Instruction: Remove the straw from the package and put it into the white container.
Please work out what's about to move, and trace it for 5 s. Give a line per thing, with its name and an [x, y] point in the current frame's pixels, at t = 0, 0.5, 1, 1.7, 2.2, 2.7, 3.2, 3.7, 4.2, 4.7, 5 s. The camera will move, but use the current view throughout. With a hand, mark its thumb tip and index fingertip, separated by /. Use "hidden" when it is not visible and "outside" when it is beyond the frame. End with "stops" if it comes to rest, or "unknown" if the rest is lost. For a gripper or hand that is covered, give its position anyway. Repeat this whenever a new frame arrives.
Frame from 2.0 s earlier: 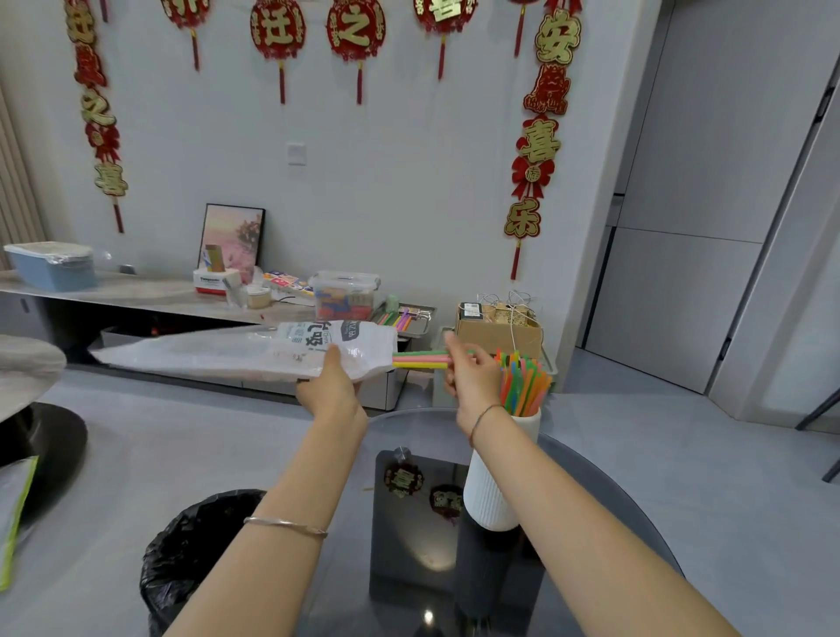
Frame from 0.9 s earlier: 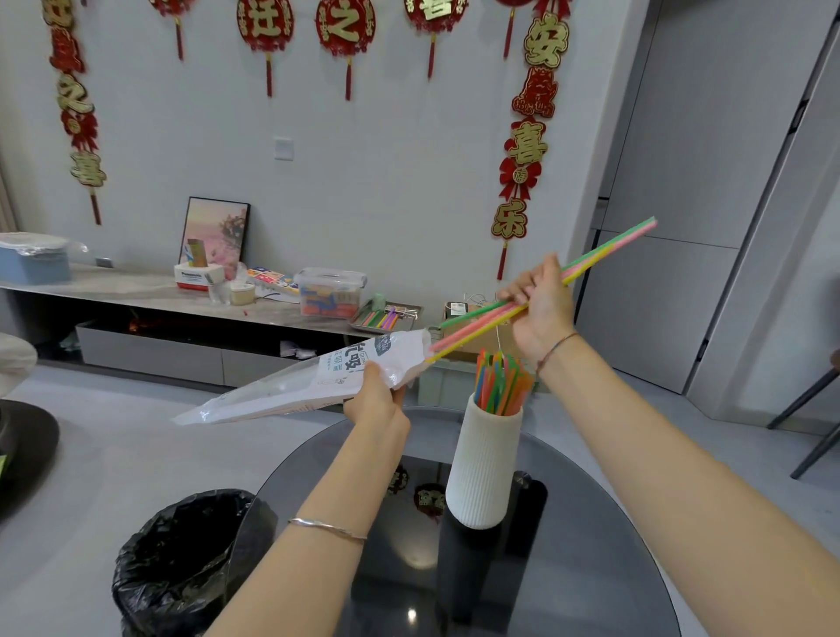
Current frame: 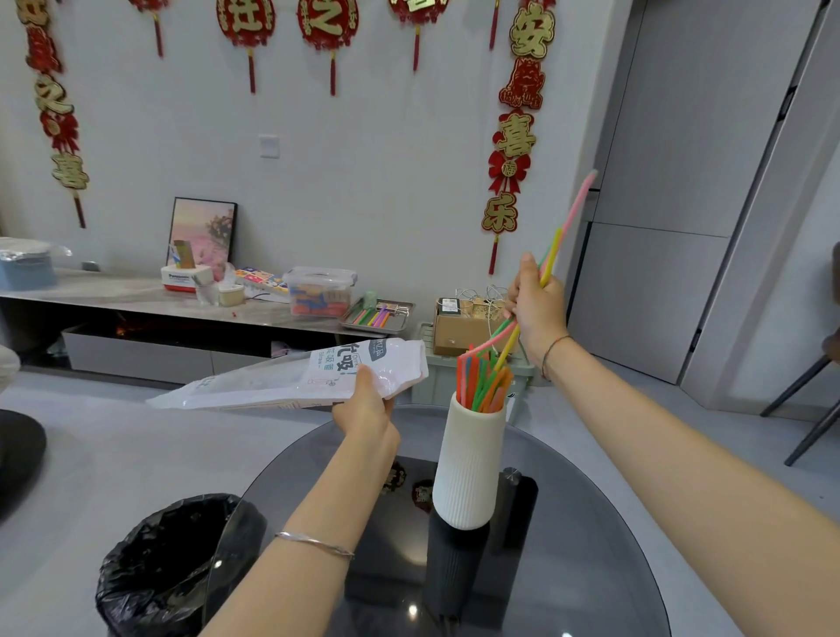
white plastic straw package: [302, 376] [306, 374] [303, 370] [304, 373] [305, 374] [303, 374] [298, 373] [270, 277] [258, 248] [285, 346] [297, 332]
bunch of green, pink and yellow straws: [541, 286] [525, 276] [508, 277] [504, 295] [498, 336] [480, 367] [475, 395] hidden hidden hidden hidden
pair of pink straws: hidden hidden hidden hidden hidden hidden hidden hidden [381, 362] [392, 322] [383, 339]
left hand: [371, 365]/[358, 375] [375, 361]/[361, 375] [372, 359]/[359, 369] [371, 363]/[358, 371] [375, 365]/[362, 374] [375, 364]/[361, 377] [369, 362]/[356, 374] [352, 312]/[340, 309] [312, 287]/[310, 287] [333, 335]/[334, 335] [352, 331]/[357, 331]
right hand: [523, 253]/[519, 291] [503, 263]/[503, 291] [496, 266]/[485, 287] [486, 299]/[477, 305] [485, 323]/[481, 319] [472, 339]/[485, 294] [460, 360]/[461, 339] [429, 334]/[400, 337] [381, 354]/[380, 362] [437, 295]/[430, 295] [436, 332]/[432, 328]

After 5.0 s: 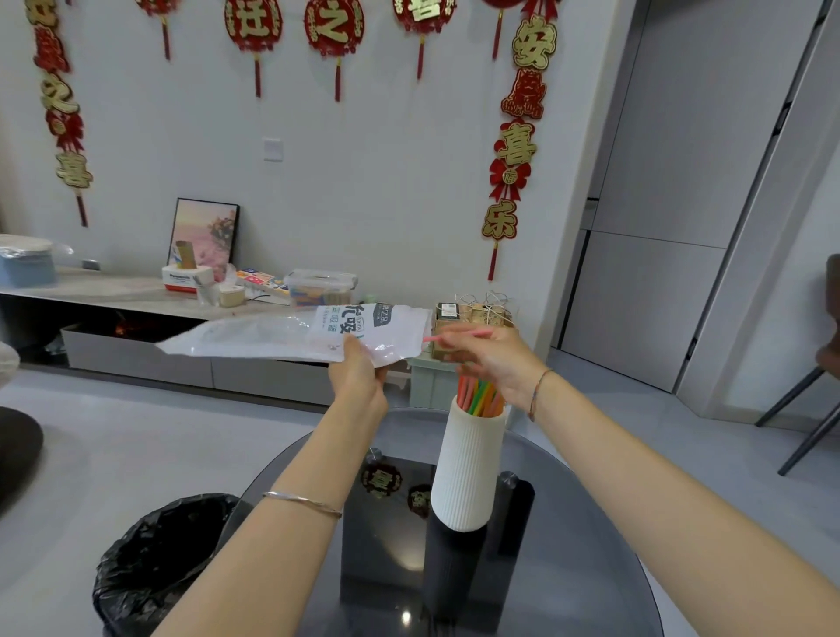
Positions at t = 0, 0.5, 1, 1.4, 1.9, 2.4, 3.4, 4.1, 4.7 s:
white plastic straw package: [302, 334] [298, 329] [298, 327] [307, 330] [292, 333] [291, 338] [319, 366] [317, 364] [312, 365]
pair of pink straws: [387, 341] [347, 341] [361, 340] [371, 340] [349, 339] [382, 336] [560, 269] [490, 359] [482, 359]
left hand: [356, 333]/[360, 334] [344, 330]/[352, 325] [346, 327]/[356, 321] [355, 331]/[363, 325] [338, 329]/[344, 325] [338, 332]/[343, 329] [365, 362]/[370, 362] [365, 359]/[368, 360] [358, 361]/[363, 359]
right hand: [439, 336]/[435, 332] [399, 348]/[400, 343] [404, 348]/[400, 342] [407, 351]/[402, 349] [418, 340]/[416, 336] [443, 314]/[443, 311] [562, 231]/[547, 262] [478, 341]/[483, 363] [476, 314]/[478, 275]

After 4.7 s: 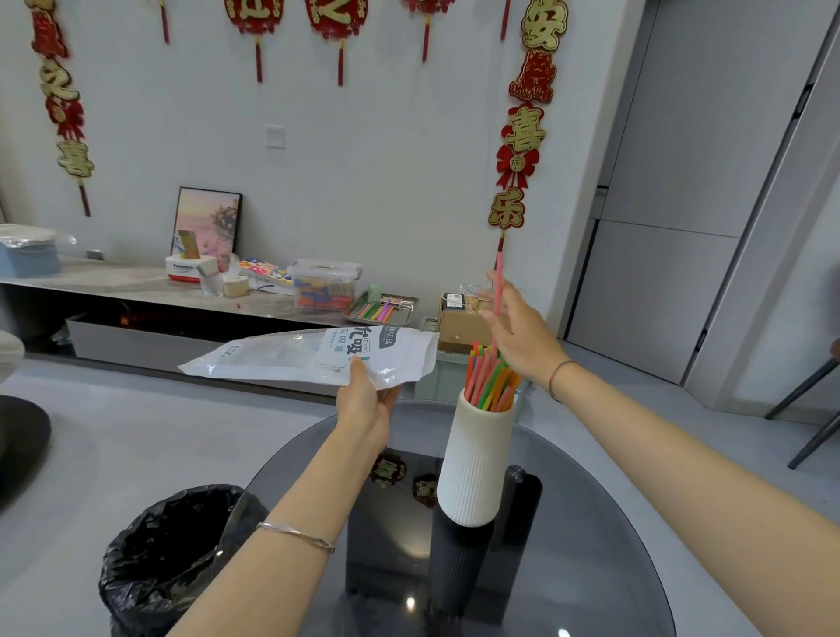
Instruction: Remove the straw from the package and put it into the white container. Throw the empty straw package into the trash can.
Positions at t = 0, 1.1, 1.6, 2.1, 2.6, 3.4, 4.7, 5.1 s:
white plastic straw package: [315, 357] [329, 355] [313, 339] [325, 337] [352, 445] [392, 494] [333, 499] [213, 478]
pair of pink straws: [491, 352] [477, 379] hidden hidden hidden hidden hidden hidden
left hand: [362, 353]/[367, 351] [377, 354]/[380, 352] [353, 340]/[373, 335] [354, 319]/[370, 363] [393, 328]/[385, 323] [387, 335]/[390, 347] [275, 354]/[293, 375] [200, 450]/[211, 455]
right hand: [485, 305]/[487, 264] [468, 344]/[476, 308] [424, 331]/[428, 373] [432, 315]/[429, 324] [435, 276]/[426, 287] [393, 335]/[399, 339] [321, 386]/[322, 398] [212, 463]/[221, 454]

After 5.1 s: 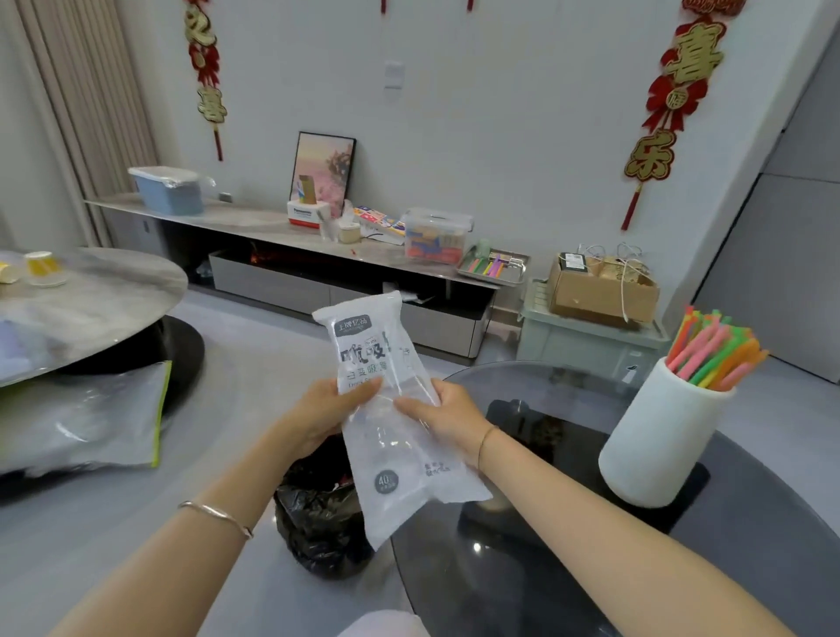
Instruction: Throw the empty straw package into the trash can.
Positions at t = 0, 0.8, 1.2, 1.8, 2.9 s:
white plastic straw package: [394, 414] [337, 463] [326, 450] stops
white ribbed container: [660, 436] [660, 436] [660, 436] [660, 436] [601, 417]
left hand: [381, 385]/[385, 391] [323, 474]/[297, 455] [351, 486]/[353, 481] [429, 384]/[427, 371] [607, 462]/[578, 413]
right hand: [395, 399]/[397, 392] [412, 397]/[413, 394] [415, 404]/[414, 400] [501, 388]/[502, 372] [587, 480]/[613, 429]

